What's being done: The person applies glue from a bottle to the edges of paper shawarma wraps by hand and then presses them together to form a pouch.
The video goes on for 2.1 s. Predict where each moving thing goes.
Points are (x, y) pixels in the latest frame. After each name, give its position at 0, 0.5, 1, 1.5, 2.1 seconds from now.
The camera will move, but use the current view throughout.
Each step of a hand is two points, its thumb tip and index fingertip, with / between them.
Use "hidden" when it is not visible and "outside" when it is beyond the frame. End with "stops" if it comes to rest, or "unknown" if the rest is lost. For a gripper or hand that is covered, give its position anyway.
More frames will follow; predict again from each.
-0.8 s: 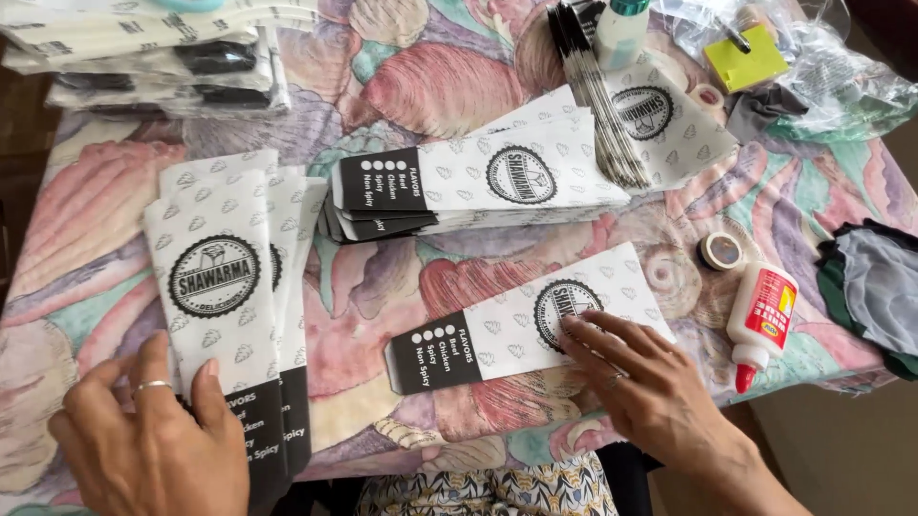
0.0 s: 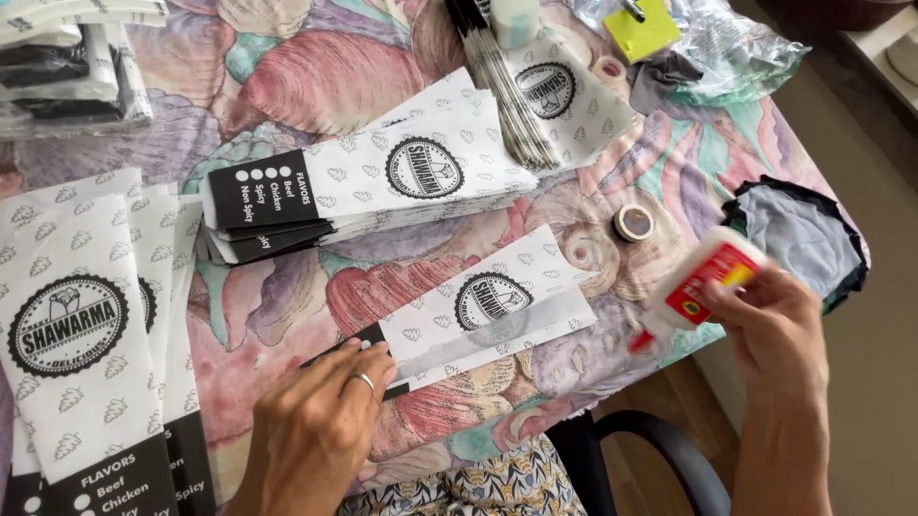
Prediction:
white glue bottle with red label and nozzle: (703, 284) (670, 305) (591, 322) (399, 403) (660, 278)
left hand: (381, 377)/(383, 355) (380, 365)/(369, 367) (384, 350)/(376, 349) (388, 345)/(379, 335) (394, 403)/(411, 374)
right hand: (708, 287)/(720, 272) (668, 327)/(700, 294) (593, 346)/(623, 307) (403, 433)/(433, 370) (668, 263)/(704, 224)

